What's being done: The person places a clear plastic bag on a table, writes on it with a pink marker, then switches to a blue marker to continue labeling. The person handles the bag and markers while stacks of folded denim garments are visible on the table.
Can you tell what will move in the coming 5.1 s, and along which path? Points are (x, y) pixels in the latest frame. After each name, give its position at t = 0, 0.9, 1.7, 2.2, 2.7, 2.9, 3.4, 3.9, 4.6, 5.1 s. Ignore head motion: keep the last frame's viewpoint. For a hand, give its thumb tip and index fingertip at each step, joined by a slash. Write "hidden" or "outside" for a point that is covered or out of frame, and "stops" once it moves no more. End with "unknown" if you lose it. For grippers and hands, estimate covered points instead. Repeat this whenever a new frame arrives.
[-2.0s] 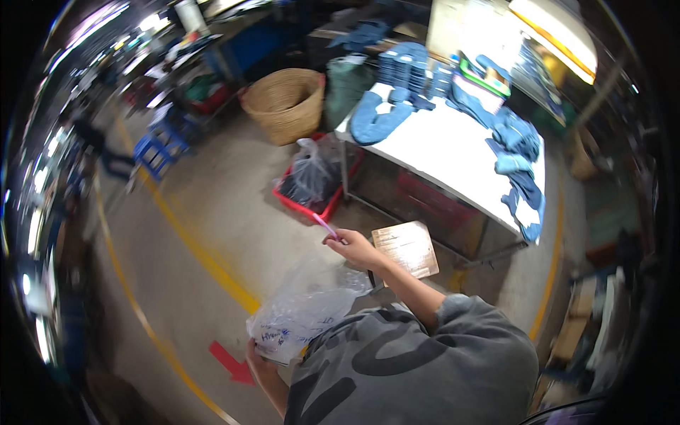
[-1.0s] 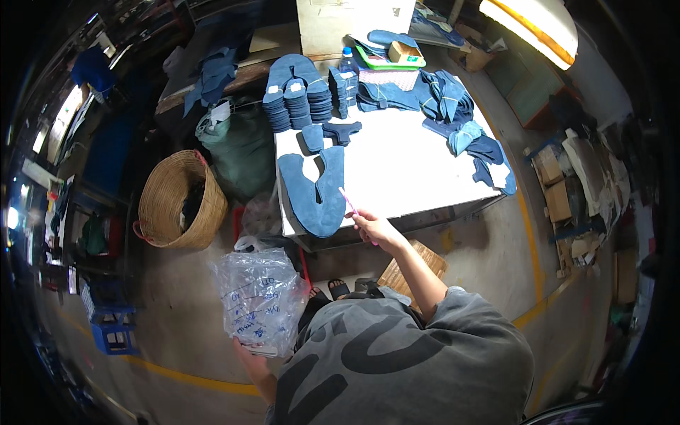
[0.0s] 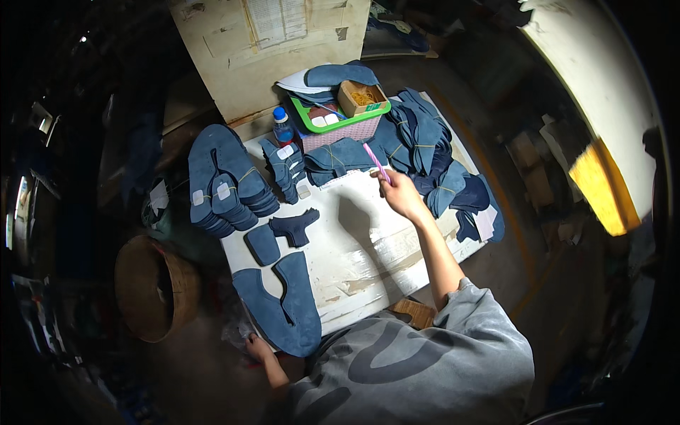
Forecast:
pink pen: (378, 165) (308, 106) (318, 83) (314, 104) (307, 103) (310, 103) (315, 105) (318, 102) (313, 92) (359, 213)
left hand: (249, 334)/(247, 335) (250, 346)/(250, 349) (253, 346)/(253, 348) (253, 346)/(253, 348) (256, 346)/(255, 348) (257, 346)/(258, 348) (257, 343)/(258, 345) (257, 341)/(262, 344) (257, 339)/(256, 340) (251, 333)/(251, 336)
right hand: (379, 178)/(372, 177) (329, 108)/(313, 101) (329, 96)/(317, 90) (329, 102)/(317, 92) (323, 98)/(312, 94) (328, 98)/(323, 96) (329, 98)/(331, 99) (333, 95)/(333, 96) (322, 91)/(315, 86) (353, 217)/(355, 228)

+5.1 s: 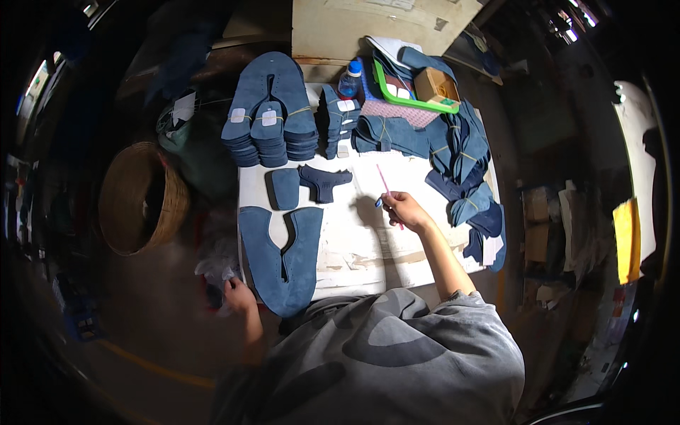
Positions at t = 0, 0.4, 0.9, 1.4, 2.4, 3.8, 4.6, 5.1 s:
clear plastic bag with blue writing: (218, 268) (220, 268) (184, 294) (325, 240) (340, 237) (337, 245) (333, 239) (335, 239)
pink pen: (389, 193) (401, 212) (412, 213) stops
small blue marker stub: (379, 203) (372, 239) (373, 237) (430, 217) (446, 200) (394, 227) (397, 171) (344, 66)
left hand: (232, 276)/(230, 279) (214, 273)/(212, 273) (205, 287)/(199, 276) (367, 286)/(364, 278) (334, 259)/(340, 253) (348, 266)/(340, 218) (363, 262)/(350, 220) (369, 265)/(353, 220)
right hand: (382, 194)/(380, 206) (403, 227)/(407, 212) (373, 246)/(379, 232) (433, 215)/(425, 220) (452, 196)/(446, 203) (386, 240)/(395, 226) (392, 180)/(400, 172) (344, 74)/(350, 63)

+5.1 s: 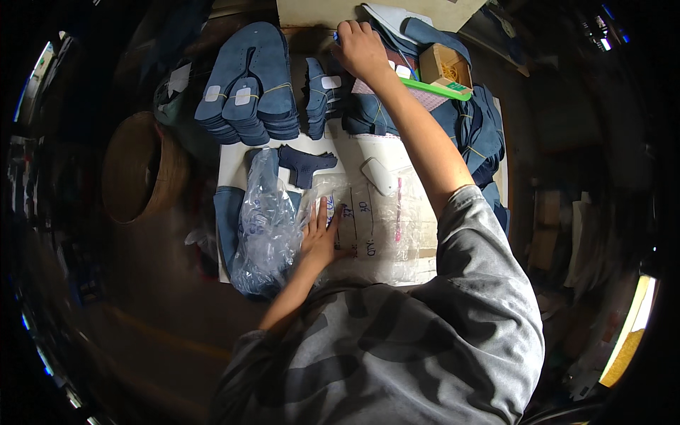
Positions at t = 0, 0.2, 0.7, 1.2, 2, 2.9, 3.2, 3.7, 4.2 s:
small blue marker stub: (336, 36) (335, 36) (369, 105) (415, 232) (382, 237) (371, 232) (369, 234) (365, 232) (360, 233)
plastic bottle with blue cap: (341, 53) (340, 52) (382, 97) (349, 248) (325, 251) (307, 246) (307, 250) (304, 252) (297, 252)
left hand: (351, 256)/(339, 206) (352, 256)/(340, 207) (363, 224)/(330, 181) (354, 262)/(348, 228) (321, 260)/(331, 228) (302, 255)/(326, 223) (298, 252)/(326, 222) (293, 252)/(324, 224) (288, 252)/(324, 224)
right hand: (336, 46)/(343, 34) (336, 48)/(340, 34) (400, 102)/(419, 84) (411, 238)/(405, 228) (381, 245)/(382, 237) (371, 242)/(368, 234) (371, 240)/(366, 234) (366, 240)/(362, 234) (360, 241)/(356, 236)

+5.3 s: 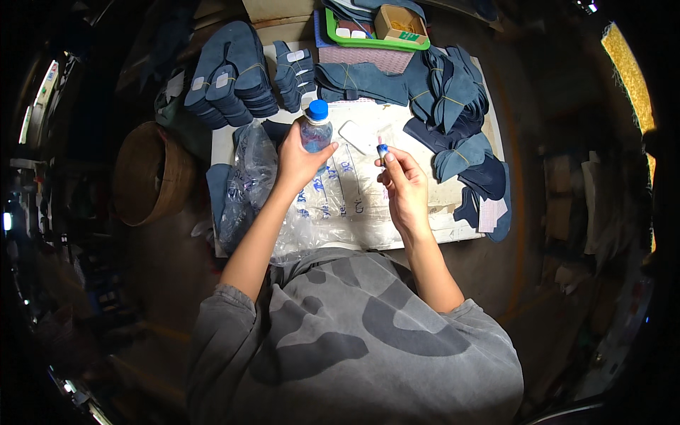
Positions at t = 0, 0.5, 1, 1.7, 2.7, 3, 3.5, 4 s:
clear plastic bag with blue writing: (303, 197) (303, 197) (298, 185) (299, 178) (306, 175) (307, 169) stops
small blue marker stub: (382, 150) (387, 180) (344, 162) (345, 171) (345, 167) (342, 168) (342, 160) (345, 170)
plastic bottle with blue cap: (316, 130) (331, 99) stops
left hand: (335, 146)/(311, 122) (346, 111)/(314, 89) (343, 201)/(333, 163) (348, 206)/(334, 164) (350, 202)/(343, 159) (349, 200)/(342, 155) stops
right hand: (387, 156)/(381, 149) (388, 183)/(386, 182) (343, 166)/(346, 161) (348, 179)/(349, 178) (346, 172)/(348, 169) (345, 175)/(346, 173) (345, 171)/(345, 170) (350, 177)/(350, 176)

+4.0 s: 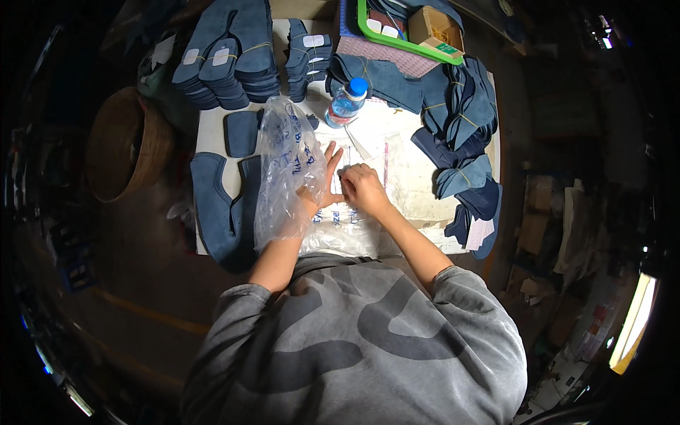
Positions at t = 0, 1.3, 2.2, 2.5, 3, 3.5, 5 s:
small blue marker stub: (343, 171) (352, 173) (333, 181) (334, 184) (333, 162) (338, 184) (350, 178)
left hand: (343, 201)/(339, 150) (335, 217)/(331, 163) (332, 218)/(326, 160) stops
right hand: (347, 179)/(348, 179) (356, 178)/(358, 176) (335, 190)/(336, 188) (333, 190)/(333, 188) (340, 177)/(339, 176) (340, 196)/(340, 194) (346, 188)/(351, 187)

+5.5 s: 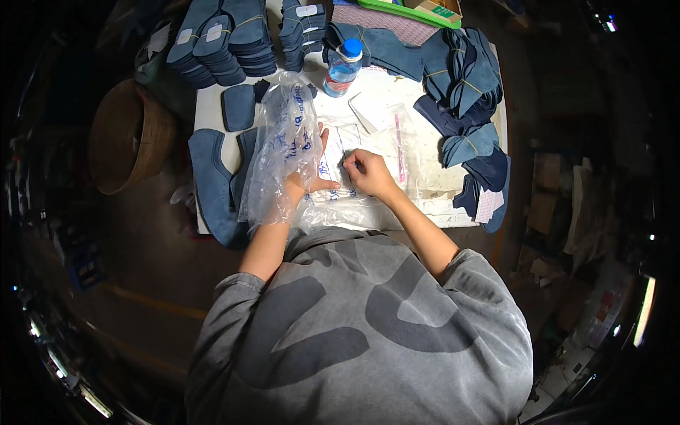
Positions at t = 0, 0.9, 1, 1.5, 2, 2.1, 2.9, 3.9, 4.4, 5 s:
clear plastic bag with blue writing: (309, 158) (306, 159) (307, 158) (295, 163) (294, 164) (294, 165) (295, 163) (301, 160) (295, 165) (295, 163)
small blue marker stub: (345, 156) (339, 146) (340, 159) (373, 153) (348, 148) (351, 147) (327, 155) (332, 159) (344, 171) (336, 165)
right hand: (348, 162)/(351, 161) (338, 156)/(340, 155) (343, 169)/(344, 168) (375, 153)/(375, 153) (352, 148)/(352, 147) (356, 147)/(353, 148) (329, 171)/(328, 168) (333, 176)/(329, 174) (345, 173)/(347, 173) (337, 176)/(341, 174)

